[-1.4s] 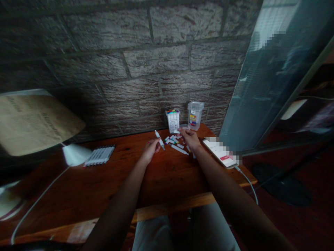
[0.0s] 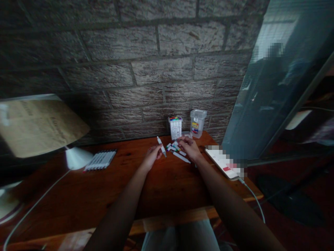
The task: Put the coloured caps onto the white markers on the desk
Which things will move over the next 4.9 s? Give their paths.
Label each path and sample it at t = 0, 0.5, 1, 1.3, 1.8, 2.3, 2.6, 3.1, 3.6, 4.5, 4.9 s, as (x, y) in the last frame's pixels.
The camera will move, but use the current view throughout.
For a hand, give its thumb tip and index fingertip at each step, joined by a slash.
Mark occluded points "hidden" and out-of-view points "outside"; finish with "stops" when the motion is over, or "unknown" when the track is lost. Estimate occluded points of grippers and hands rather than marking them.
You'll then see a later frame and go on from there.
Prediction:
white marker: (162, 146) (162, 146) (162, 146) (162, 146) (162, 147) (162, 146) (162, 146) (162, 145) (162, 146) (158, 144) (151, 142)
white marker cap with green end: hidden hidden hidden hidden hidden hidden hidden hidden hidden (169, 147) (165, 152)
left hand: (163, 144)/(161, 152) (164, 144)/(162, 152) (164, 144)/(161, 151) (164, 145)/(161, 151) (164, 144)/(162, 151) (164, 144)/(162, 151) (164, 144)/(162, 151) (165, 145)/(162, 151) (164, 144)/(161, 151) (161, 142)/(160, 147) (151, 139)/(151, 144)
right hand: (177, 141)/(178, 140) (181, 144)/(181, 143) (182, 147)/(180, 144) (182, 147)/(179, 146) (175, 146)/(171, 144) (175, 148)/(174, 148) (178, 146)/(175, 147) (179, 148)/(178, 148) (179, 149)/(177, 147) (170, 148)/(169, 143) (166, 158)/(162, 151)

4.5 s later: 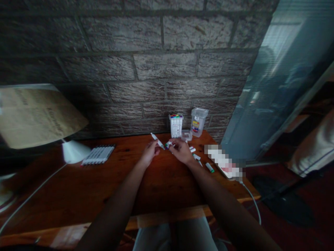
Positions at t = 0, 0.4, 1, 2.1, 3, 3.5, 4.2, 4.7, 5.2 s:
white marker: (158, 141) (150, 139) (152, 141) (156, 139) (155, 139) stops
white marker cap with green end: (169, 144) (164, 150) (164, 158) (163, 156) (163, 155) (162, 157) hidden hidden hidden
left hand: (160, 139)/(159, 144) (151, 136)/(150, 141) (153, 139)/(154, 141) (159, 139)/(159, 138) (161, 139)/(158, 141) (161, 139)/(158, 141) (156, 136)/(158, 139) stops
right hand: (170, 146)/(169, 141) (165, 156)/(161, 149) (162, 165)/(160, 157) (161, 162)/(161, 160) (159, 162)/(161, 161) (159, 164)/(160, 161) (178, 144)/(179, 145) (182, 143)/(181, 143) (186, 144)/(186, 146)

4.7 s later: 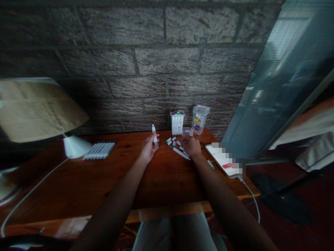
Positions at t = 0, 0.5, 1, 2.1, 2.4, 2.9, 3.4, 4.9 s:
right hand: (182, 140)/(182, 141) (187, 142)/(187, 143) (184, 143)/(184, 142) (171, 148)/(170, 147) (172, 147)/(171, 145) (171, 152)/(167, 148) (189, 140)/(189, 137) (178, 142)/(176, 143)

